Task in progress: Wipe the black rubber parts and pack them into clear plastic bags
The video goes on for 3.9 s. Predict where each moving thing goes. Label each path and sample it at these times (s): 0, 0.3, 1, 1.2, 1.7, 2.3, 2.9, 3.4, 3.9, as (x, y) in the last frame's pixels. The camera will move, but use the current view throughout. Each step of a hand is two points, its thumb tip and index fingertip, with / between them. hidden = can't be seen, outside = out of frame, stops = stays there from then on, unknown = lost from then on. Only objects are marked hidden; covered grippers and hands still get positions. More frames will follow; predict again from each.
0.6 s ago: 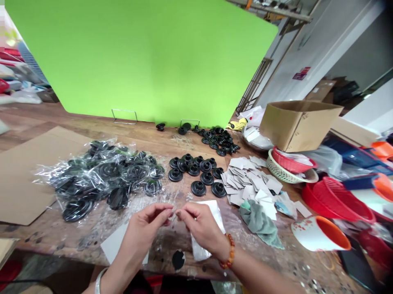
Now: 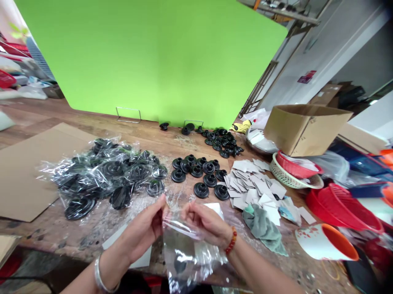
clear plastic bag: (187, 252) (178, 227) (180, 231) (174, 241) (176, 229) (186, 234) (182, 234) (178, 224) (180, 243)
round black rubber part: (201, 190) (201, 190) (186, 208) (179, 218) (176, 214) (183, 217) (181, 225) (178, 224) (179, 238)
left hand: (168, 198)/(168, 218) (173, 203)/(172, 210) (179, 206)/(178, 210) (180, 205)/(176, 211) (176, 203)/(173, 207) (181, 209)/(177, 218) (178, 210)/(174, 220) (177, 209)/(170, 217) (179, 211)/(173, 219)
right hand: (192, 200)/(187, 219) (203, 190)/(195, 186) (186, 201)/(182, 204) (185, 204)/(179, 213) (187, 208)/(189, 214) (189, 211)/(183, 210) (189, 209)/(192, 222) (186, 211)/(188, 224) (187, 217)/(189, 225)

